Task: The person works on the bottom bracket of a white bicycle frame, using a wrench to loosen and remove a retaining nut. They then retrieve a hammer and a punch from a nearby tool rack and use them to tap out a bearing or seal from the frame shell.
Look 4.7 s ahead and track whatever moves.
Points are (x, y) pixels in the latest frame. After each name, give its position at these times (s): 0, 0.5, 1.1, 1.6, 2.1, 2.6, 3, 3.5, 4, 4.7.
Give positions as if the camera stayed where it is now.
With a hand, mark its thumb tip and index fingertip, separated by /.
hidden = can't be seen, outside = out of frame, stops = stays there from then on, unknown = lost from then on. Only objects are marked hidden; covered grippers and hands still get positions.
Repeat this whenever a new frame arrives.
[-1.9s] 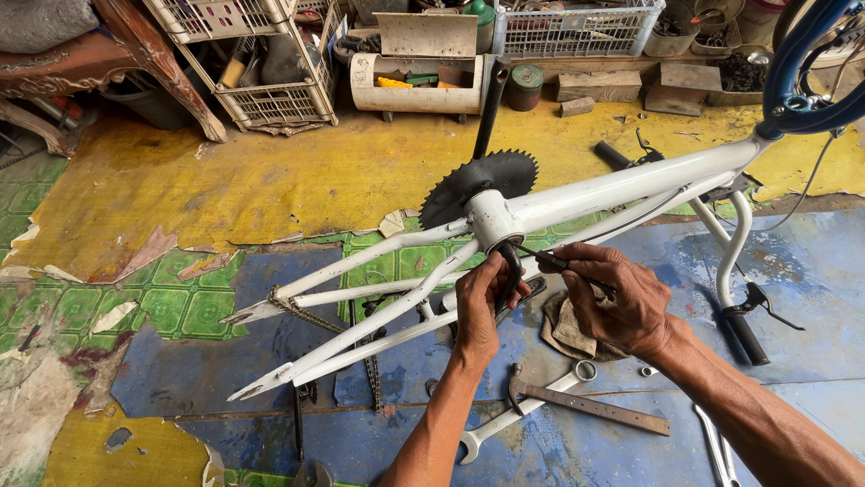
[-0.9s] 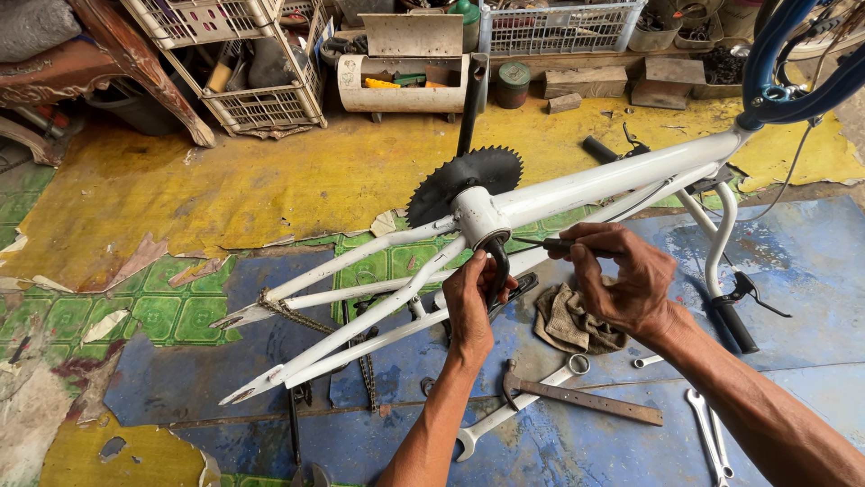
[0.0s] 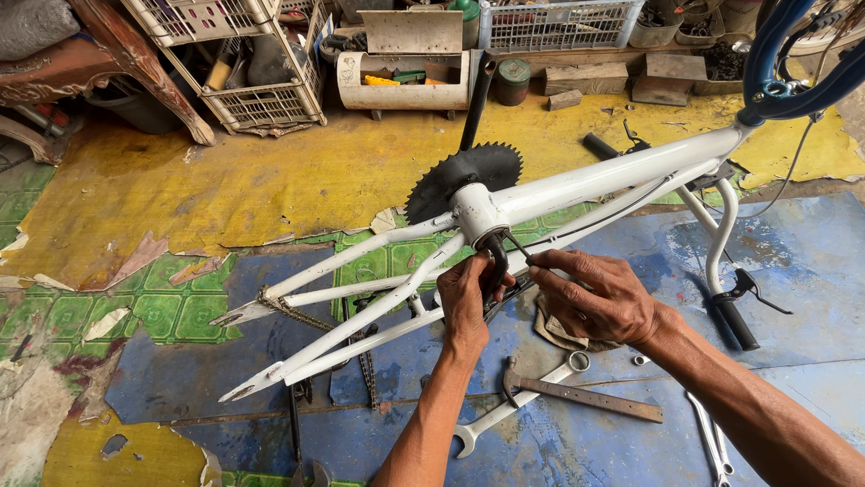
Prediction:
thin dark screwdriver: (532, 260) (537, 255) (532, 255) (531, 255) (547, 246) (549, 250) (524, 257) (525, 255) (514, 254) (538, 255)
left hand: (485, 252)/(503, 266) (493, 251)/(508, 267) (494, 256)/(511, 267) (470, 249)/(503, 267) (508, 268)/(513, 278) (508, 268)/(505, 280) (485, 263)/(510, 280) (494, 265)/(512, 278) (501, 269)/(512, 272) (498, 269)/(506, 290)
right hand: (547, 292)/(534, 271) (555, 266)/(549, 253) (554, 266)/(548, 252) (553, 265)/(542, 250) (572, 254)/(559, 242) (570, 259)/(558, 246) (542, 270)/(533, 254) (549, 264)/(538, 250) (541, 274)/(523, 258) (558, 270)/(545, 257)

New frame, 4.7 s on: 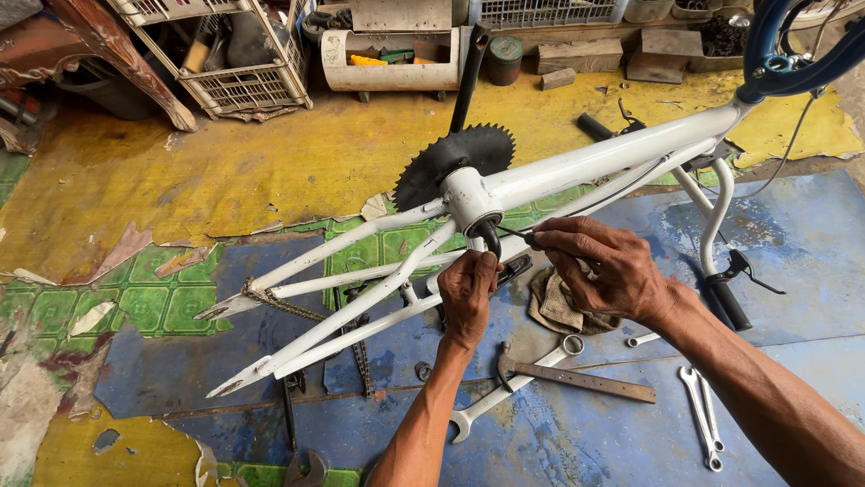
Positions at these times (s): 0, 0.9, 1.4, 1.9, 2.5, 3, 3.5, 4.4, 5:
thin dark screwdriver: (531, 238) (529, 240) (515, 246) (509, 246) (490, 270) (505, 246) (504, 227) (532, 228) (526, 231)
left hand: (490, 254)/(499, 275) (473, 240)/(498, 249) (473, 239)/(496, 255) (478, 236)/(498, 245) (479, 240)/(500, 249) (488, 238)/(504, 250) (495, 239)/(492, 265) (482, 245)/(502, 261) (473, 235)/(500, 263)
right hand: (552, 253)/(538, 241) (549, 253)/(542, 238) (530, 270)/(526, 246) (528, 278)/(520, 248) (496, 301)/(479, 266) (506, 275)/(509, 257) (522, 259)/(508, 221) (544, 247)/(532, 235) (535, 248)/(527, 235)

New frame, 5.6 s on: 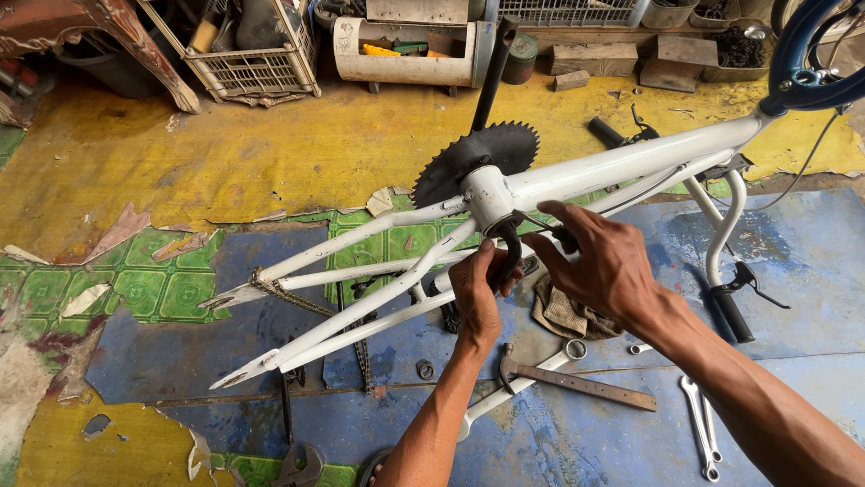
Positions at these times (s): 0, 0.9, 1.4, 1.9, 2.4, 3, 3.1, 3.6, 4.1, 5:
thin dark screwdriver: (560, 234) (560, 223) (545, 220) (548, 233) (538, 232) (563, 246) (563, 246) (528, 239) (539, 235) (561, 232)
right hand: (528, 244)/(539, 209) (530, 230)/(542, 195) (521, 222)/(529, 185) (551, 244)/(560, 239) (550, 263)/(552, 246) (565, 252)/(575, 255) (559, 256)/(569, 251) (533, 259)/(540, 245) (546, 257)/(552, 244) (541, 244)/(567, 221)

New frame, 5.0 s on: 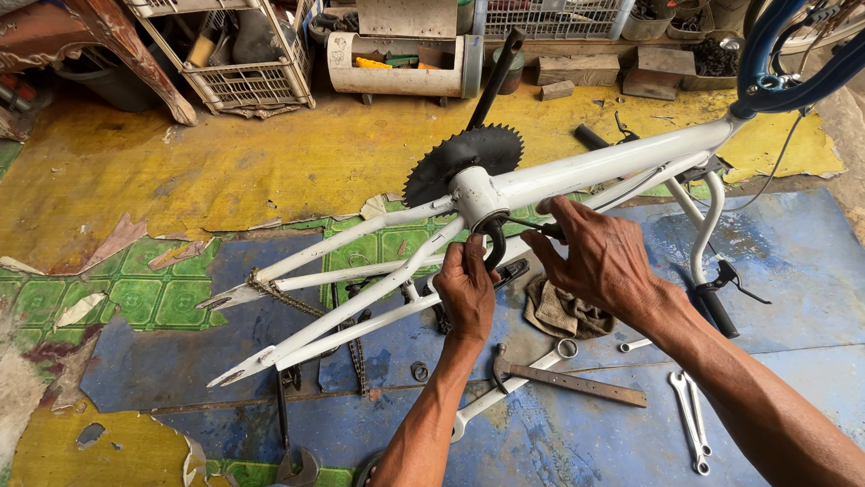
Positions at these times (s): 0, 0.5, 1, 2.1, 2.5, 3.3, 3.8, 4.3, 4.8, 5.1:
thin dark screwdriver: (546, 229) (509, 248) (510, 245) (540, 246) (531, 243) (518, 236) (524, 243) (534, 236) (522, 237) (520, 236)
right hand: (527, 240)/(551, 218) (517, 270)/(524, 256) (517, 263)/(527, 256) (544, 246)/(539, 257) (523, 250)/(536, 250) (522, 253)/(541, 253) (531, 243)/(534, 261) (541, 238)/(546, 252) (522, 248)/(544, 252) (523, 250)/(546, 254)

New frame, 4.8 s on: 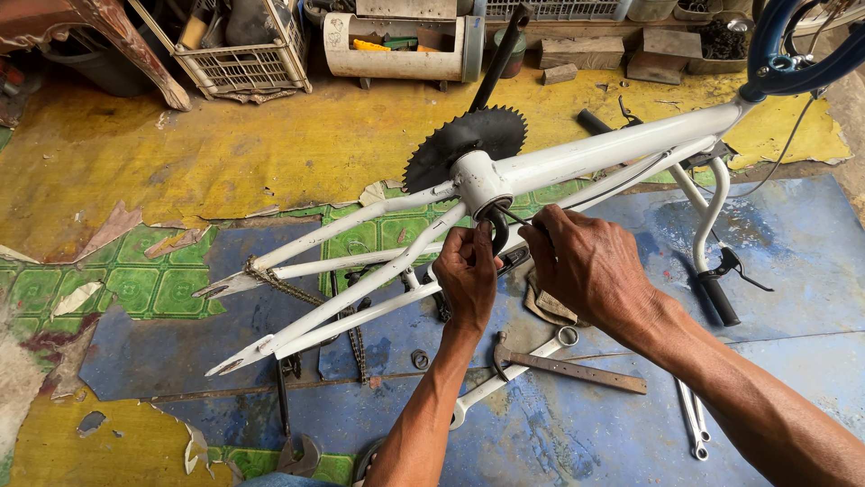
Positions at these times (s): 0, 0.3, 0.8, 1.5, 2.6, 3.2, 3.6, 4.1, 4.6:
thin dark screwdriver: (524, 223) (522, 222) (531, 232) (540, 226) (529, 224) (522, 240) (527, 282) (530, 320) (530, 320)
black crank with chainring: (466, 145) (466, 144) (464, 146) (465, 144) (465, 143) (464, 143) (464, 143) (458, 150) (442, 166)
dirty brown rag: (550, 300) (550, 300) (550, 300) (550, 300) (550, 300) (550, 300) (550, 300) (596, 263) (589, 263)
left hand: (487, 226)/(489, 244) (489, 227)/(489, 246) (487, 225)/(491, 242) (487, 225)/(489, 237) (489, 225)/(491, 238) (484, 225)/(487, 238) (485, 227)/(488, 239) (475, 240)/(484, 244) (458, 246)/(474, 254)
right hand: (525, 234)/(547, 238) (525, 236)/(550, 241) (535, 228)/(534, 250) (549, 225)/(561, 247) (539, 230)/(560, 251) (529, 230)/(523, 261) (544, 291)/(571, 307) (554, 294)/(558, 272) (563, 282)/(561, 280)

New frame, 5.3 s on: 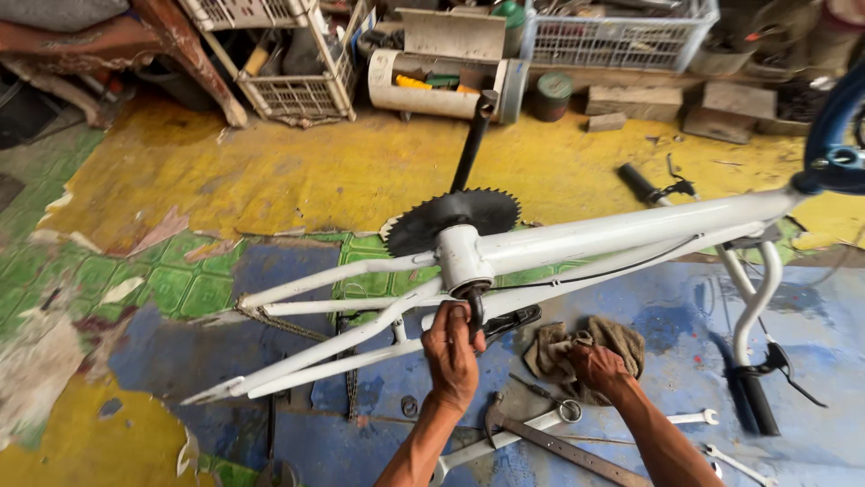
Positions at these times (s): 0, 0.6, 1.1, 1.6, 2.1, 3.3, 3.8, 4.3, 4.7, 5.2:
dirty brown rag: (584, 357) (568, 373) stops
left hand: (457, 310)/(474, 322) (475, 325)/(484, 322) (475, 324)/(487, 311) (479, 324)/(486, 311) (479, 325)/(489, 309) (475, 326)/(479, 325) (475, 326)/(479, 324) (472, 327)/(477, 318) (475, 327)/(480, 322) (474, 327)/(478, 325)
right hand: (569, 352)/(564, 344) (467, 311)/(507, 284) (472, 291)/(508, 292) (471, 290)/(501, 298) (464, 299)/(508, 289) (468, 289)/(506, 298) (469, 294)/(509, 294) (461, 300)/(509, 296) (463, 299)/(504, 293) (475, 278)/(496, 306)

